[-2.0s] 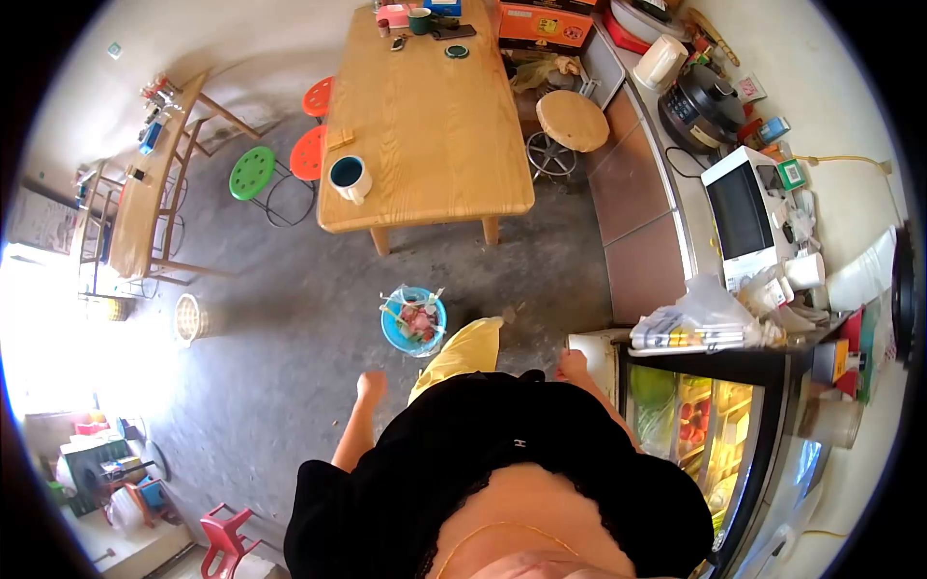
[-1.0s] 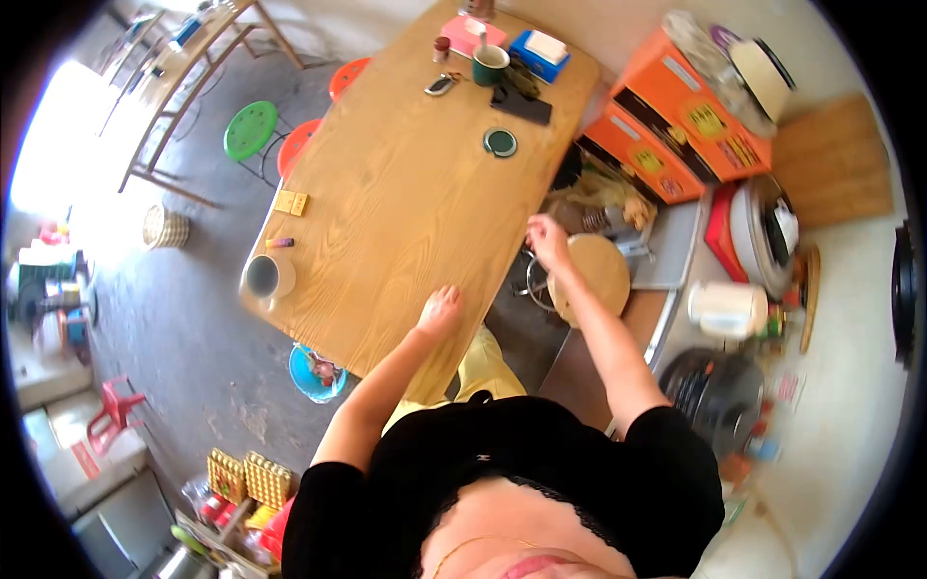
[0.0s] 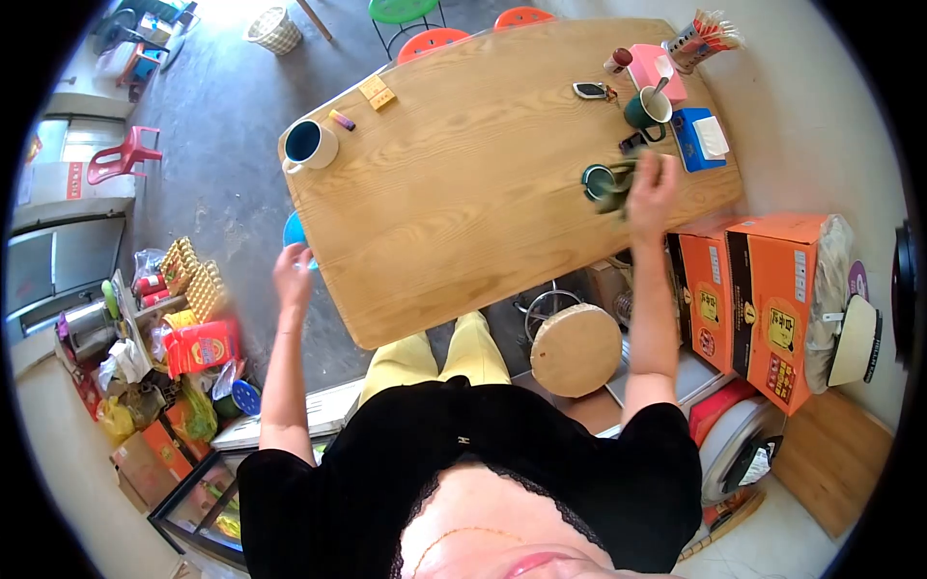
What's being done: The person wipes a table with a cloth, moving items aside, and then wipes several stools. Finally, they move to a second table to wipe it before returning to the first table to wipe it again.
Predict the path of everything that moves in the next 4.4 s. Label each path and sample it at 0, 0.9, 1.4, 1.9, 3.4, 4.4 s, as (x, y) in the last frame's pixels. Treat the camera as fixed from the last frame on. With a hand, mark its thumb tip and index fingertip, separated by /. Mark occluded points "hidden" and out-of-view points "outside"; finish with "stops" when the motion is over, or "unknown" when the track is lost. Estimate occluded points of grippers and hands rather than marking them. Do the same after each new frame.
olive green cloth: (620, 185) (433, 241) (467, 146) (405, 293) (157, 226) (215, 15)
left hand: (306, 246)/(301, 241) (376, 271)/(382, 251) (416, 291)/(409, 270) (377, 310)/(368, 295) (137, 221)/(135, 222) (188, 17)/(190, 14)
right hand: (643, 146)/(645, 157) (498, 264)/(479, 239) (437, 127)/(478, 104) (403, 324)/(379, 298) (143, 219)/(146, 212) outside

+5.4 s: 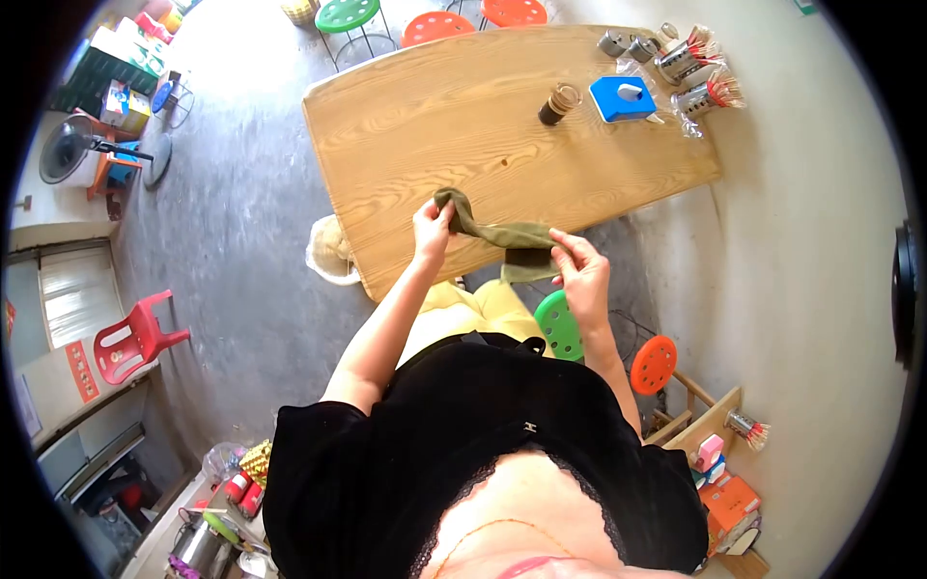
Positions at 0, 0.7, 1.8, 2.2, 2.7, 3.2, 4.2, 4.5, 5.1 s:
olive green cloth: (504, 239) (504, 241) (473, 204) stops
glass bottle of dark sauce: (558, 104) (558, 104) (658, 135) stops
crumpled white tissue: (655, 119) (655, 119) (655, 119) (655, 119) (666, 105) (703, 156) (722, 138) (720, 129) (696, 103)
clear plastic cups in a plastic sleeve: (655, 87) (655, 87) (655, 87) (655, 87) (655, 87) (697, 133) (707, 118) (711, 119) (733, 109)
left hand: (452, 199)/(457, 199) (438, 237)/(432, 229) (495, 224)/(483, 185) (492, 225)/(480, 184) (487, 229)/(476, 186) (486, 229)/(476, 187) (484, 228)/(475, 185) (487, 229)/(476, 185) (591, 156)/(578, 122)
right hand: (554, 242)/(552, 226) (572, 192)/(571, 187) (643, 139)/(653, 134) (661, 131)/(659, 116) (673, 107)/(674, 102) (709, 159)/(706, 154) (729, 145)/(726, 137) (729, 137)/(725, 133) (704, 112)/(702, 111)

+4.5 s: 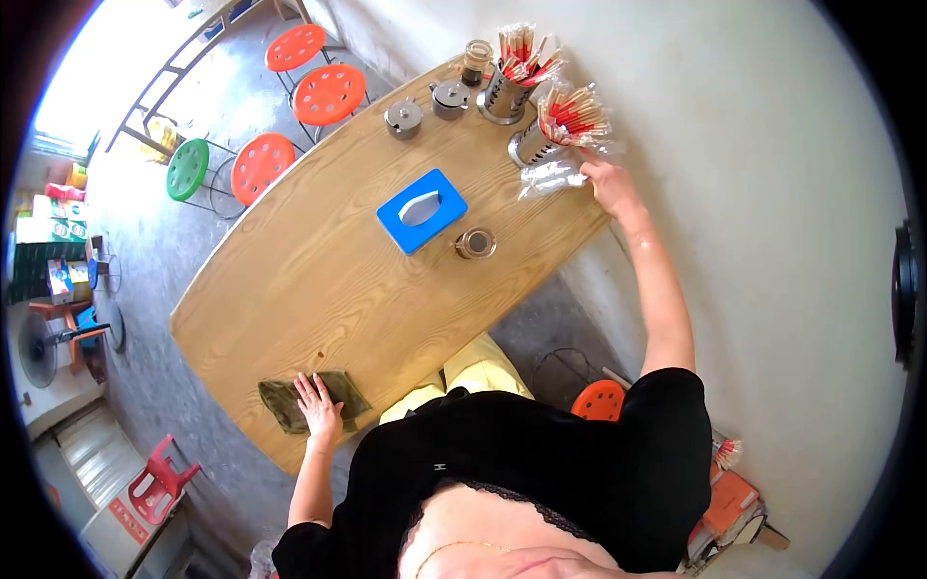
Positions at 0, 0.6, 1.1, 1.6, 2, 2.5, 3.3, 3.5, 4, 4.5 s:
crumpled white tissue: (577, 179) (474, 231) (387, 284) (378, 310) (360, 324) (355, 319) (349, 316) (348, 318) (349, 334) (351, 321)
clear plastic cups in a plastic sleeve: (555, 177) (558, 186) (544, 210) (686, 117) (573, 109) (566, 107) (579, 114) stops
small steel condiment pot: (449, 98) (449, 98) (449, 98) (449, 98) (449, 98) (449, 98) (466, 124) stops
left hand: (340, 402)/(313, 372) (372, 349)/(348, 315) (399, 275)/(412, 278) (394, 300)/(405, 300) (375, 313)/(384, 310) (369, 307)/(377, 305) (362, 304)/(369, 301) (361, 306)/(368, 304) (358, 321)/(364, 319) (362, 309)/(368, 308)
right hand: (596, 180)/(589, 177) (498, 229)/(495, 227) (542, 215)/(543, 185) (663, 115)/(709, 96) (571, 115)/(587, 85) (545, 93)/(554, 69) (476, 129)/(448, 95) (445, 91)/(436, 58) (447, 70)/(449, 72) (441, 71)/(442, 69)

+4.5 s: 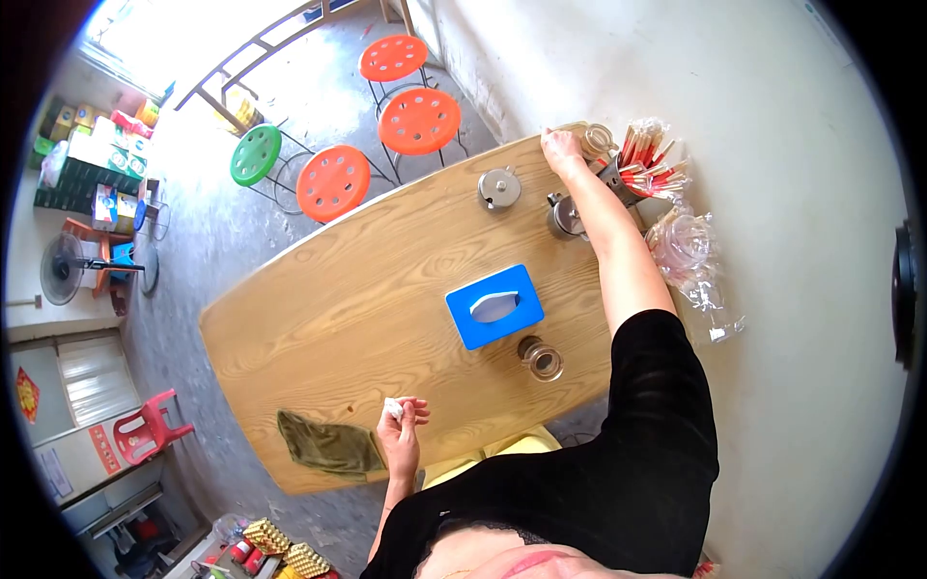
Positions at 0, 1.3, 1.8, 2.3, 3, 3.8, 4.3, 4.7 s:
glass bottle of dark sauce: (540, 358) (540, 358) (540, 358) (540, 358) (596, 298) stops
glass bottle of dark sauce: (595, 142) (573, 152) (567, 279) (573, 273) stops
crumpled white tissue: (392, 408) (374, 412) (384, 422) hidden hidden (351, 476) hidden hidden
red and clear chopstick wrapper: hidden (432, 436) (425, 418) (436, 448) (439, 461) (387, 463) (282, 483) (275, 436)
blue tissue box: (494, 307) (494, 307) (494, 307) (494, 307) (494, 307) (541, 348) (547, 338) (547, 338)
left hand: (407, 400)/(414, 397) (359, 405)/(386, 417) (378, 402)/(382, 404) (386, 422)/(396, 426) (396, 437)/(399, 439) (331, 463)/(337, 458) (272, 502)/(275, 489) (265, 443)/(278, 441)
right hand: (549, 138)/(549, 136) (571, 136)/(573, 121) (567, 284)/(566, 257) (530, 375)/(541, 335) (592, 313)/(617, 278) (486, 376)/(489, 338) (286, 492)/(292, 489) (304, 452)/(286, 433)

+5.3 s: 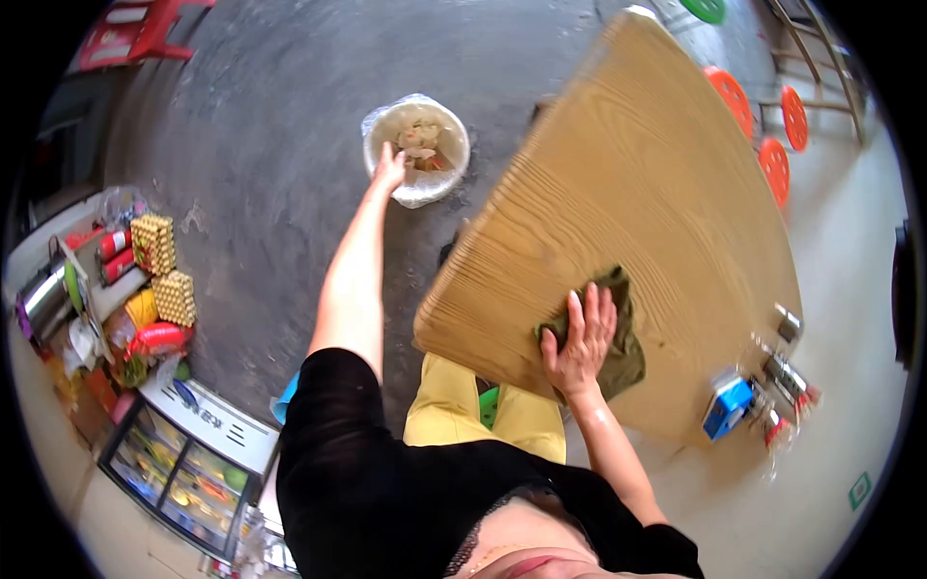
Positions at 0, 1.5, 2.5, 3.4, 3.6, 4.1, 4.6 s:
olive green cloth: (597, 336) (692, 326) (740, 320) (775, 279) (779, 303) (745, 156) (742, 252)
small steel condiment pot: (789, 326) (789, 326) (789, 326) (781, 352) (766, 358) (773, 368) (773, 368)
left hand: (401, 145)/(384, 135) (707, 343)/(732, 315) (747, 321)/(764, 304) (789, 297)/(803, 285) (782, 341)/(800, 326) (741, 149)/(742, 106) (754, 288)/(772, 258)
right hand: (547, 327)/(574, 289) (697, 329)/(719, 321) (745, 324)/(757, 318) (775, 347)/(793, 354) (758, 352)/(780, 358) (741, 403)/(765, 398) (710, 386)/(734, 371)

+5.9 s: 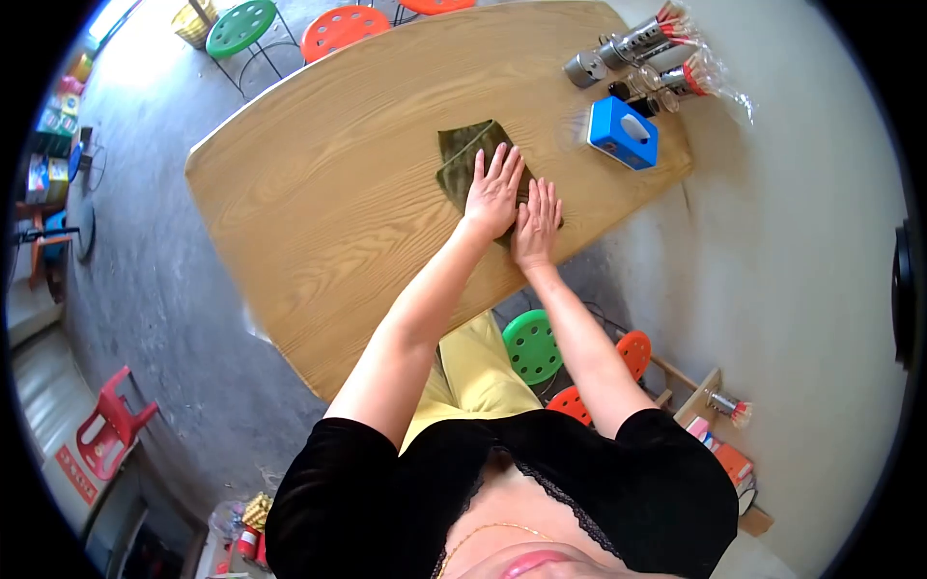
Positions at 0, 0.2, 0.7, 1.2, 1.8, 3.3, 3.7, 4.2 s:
olive green cloth: (485, 177) (433, 256) (443, 189) (443, 188) (438, 189) (375, 252) (291, 258) (333, 315)
blue tissue box: (623, 132) (623, 132) (625, 133) (589, 105) (601, 82) (602, 93) stops
left hand: (520, 202)/(519, 158) (466, 283)/(470, 243) (482, 192)/(442, 146) (479, 191)/(442, 147) (477, 192)/(439, 147) (391, 279)/(360, 241) (321, 279)/(280, 258) (330, 435)/(308, 420)
right hand: (521, 202)/(534, 178) (465, 288)/(476, 255) (592, 144)/(642, 116) (577, 122)/(629, 100) (573, 92)/(623, 80) (379, 264)/(374, 226) (289, 266)/(270, 243) (300, 306)/(317, 267)

